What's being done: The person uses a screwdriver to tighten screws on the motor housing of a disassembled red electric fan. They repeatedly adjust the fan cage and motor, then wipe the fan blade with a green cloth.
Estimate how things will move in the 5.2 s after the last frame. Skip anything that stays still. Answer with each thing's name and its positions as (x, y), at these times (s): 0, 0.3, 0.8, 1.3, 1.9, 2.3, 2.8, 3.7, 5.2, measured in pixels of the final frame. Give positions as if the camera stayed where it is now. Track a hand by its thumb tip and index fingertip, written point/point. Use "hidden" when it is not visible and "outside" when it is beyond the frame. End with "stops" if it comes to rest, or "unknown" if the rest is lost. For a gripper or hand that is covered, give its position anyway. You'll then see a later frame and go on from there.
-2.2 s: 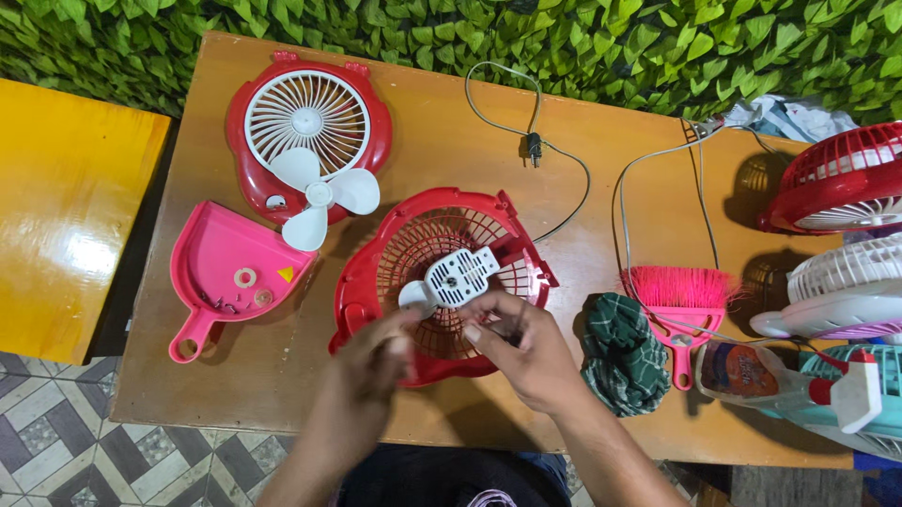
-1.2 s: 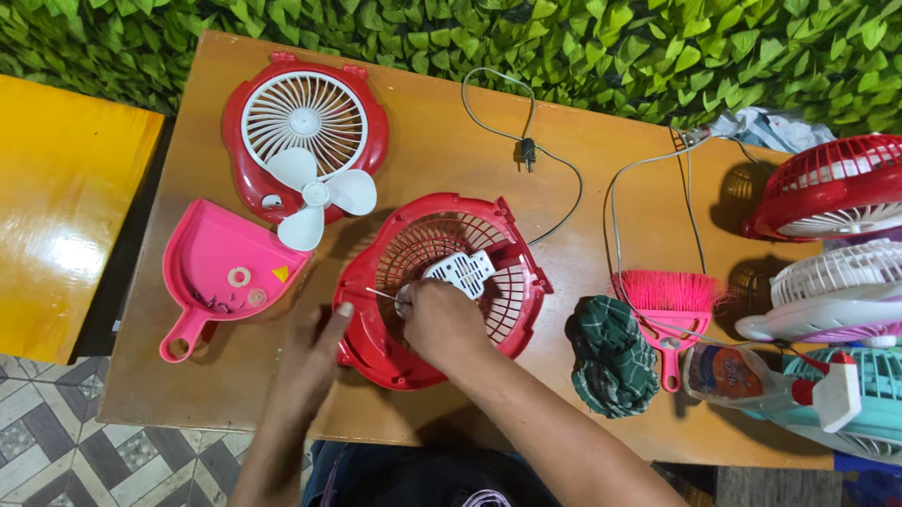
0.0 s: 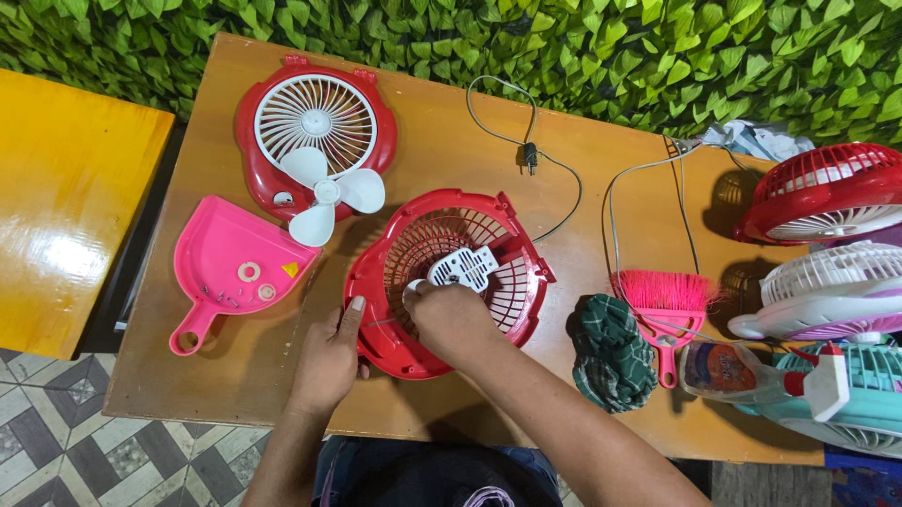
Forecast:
yellow-handled screwdriver: (392, 320) (392, 323) (392, 317) (444, 320) (511, 324) (471, 320) (467, 321) hidden hidden
left hand: (359, 303)/(370, 333) (359, 302)/(371, 331) (359, 303)/(369, 332) (360, 305)/(374, 329) (385, 336)/(403, 340) (384, 332)/(403, 336) (383, 331)/(404, 337) (380, 329)/(399, 340) (374, 329)/(390, 345)
right hand: (426, 316)/(420, 301) (429, 316)/(422, 303) (429, 319)/(415, 295) (470, 325)/(456, 275) (501, 325)/(501, 315) (466, 324)/(470, 315) (461, 327)/(465, 315) (441, 327)/(441, 314) (442, 318)/(439, 310)

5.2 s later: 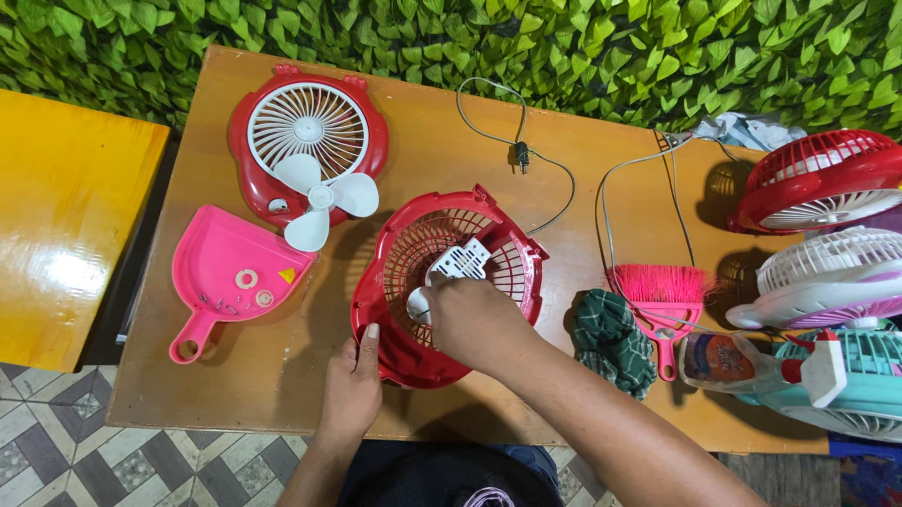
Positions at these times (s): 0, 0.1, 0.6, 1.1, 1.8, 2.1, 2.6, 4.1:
red fan cage with white motor: (447, 287) (450, 289) (451, 287) (451, 285) (448, 286) (448, 285) (445, 283) (423, 287)
left hand: (373, 330)/(389, 346) (374, 330)/(389, 349) (376, 328)/(388, 345) (377, 329)/(389, 351) (374, 330)/(391, 344) (376, 330)/(388, 350) (374, 329)/(385, 351) (348, 360)/(344, 346)
right hand: (439, 316)/(436, 309) (436, 311)/(443, 311) (442, 324)/(459, 318) (438, 318)/(452, 302) (446, 337)/(435, 319) (444, 321)/(450, 316) (430, 320)/(440, 313) (559, 346)/(574, 326)

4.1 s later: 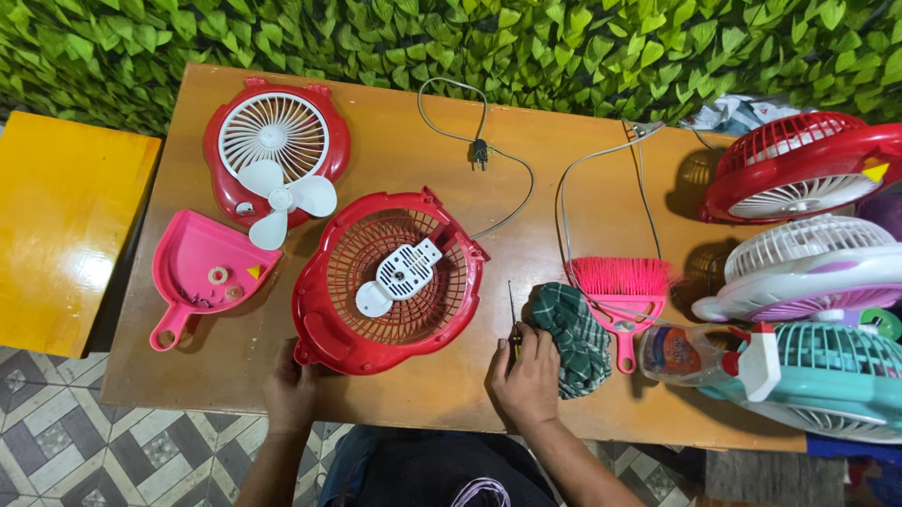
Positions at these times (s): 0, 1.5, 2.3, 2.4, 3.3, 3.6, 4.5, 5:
red fan cage with white motor: (388, 283) (410, 260) (443, 226) stops
white three-blade fan propeller: (282, 199) (282, 225) (350, 344) (354, 342) (339, 344) (335, 348) (338, 344) (341, 344)
green checked cloth: (571, 337) (571, 337) (565, 327) (567, 329) (366, 371) (363, 362) (371, 347) (373, 350)
left hand: (310, 352)/(309, 339) (267, 270)/(255, 267) (349, 395)/(335, 374) (358, 388)/(336, 365) (336, 356)/(317, 332) (335, 363)/(328, 347) (330, 365)/(326, 351) (329, 363)/(325, 357)
right hand: (506, 342)/(522, 323) (474, 284)/(471, 290) (566, 348)/(592, 314) (565, 356)/(591, 319) (387, 412)/(380, 373) (369, 379)/(356, 331) (362, 366)/(376, 329) (372, 374)/(376, 331)

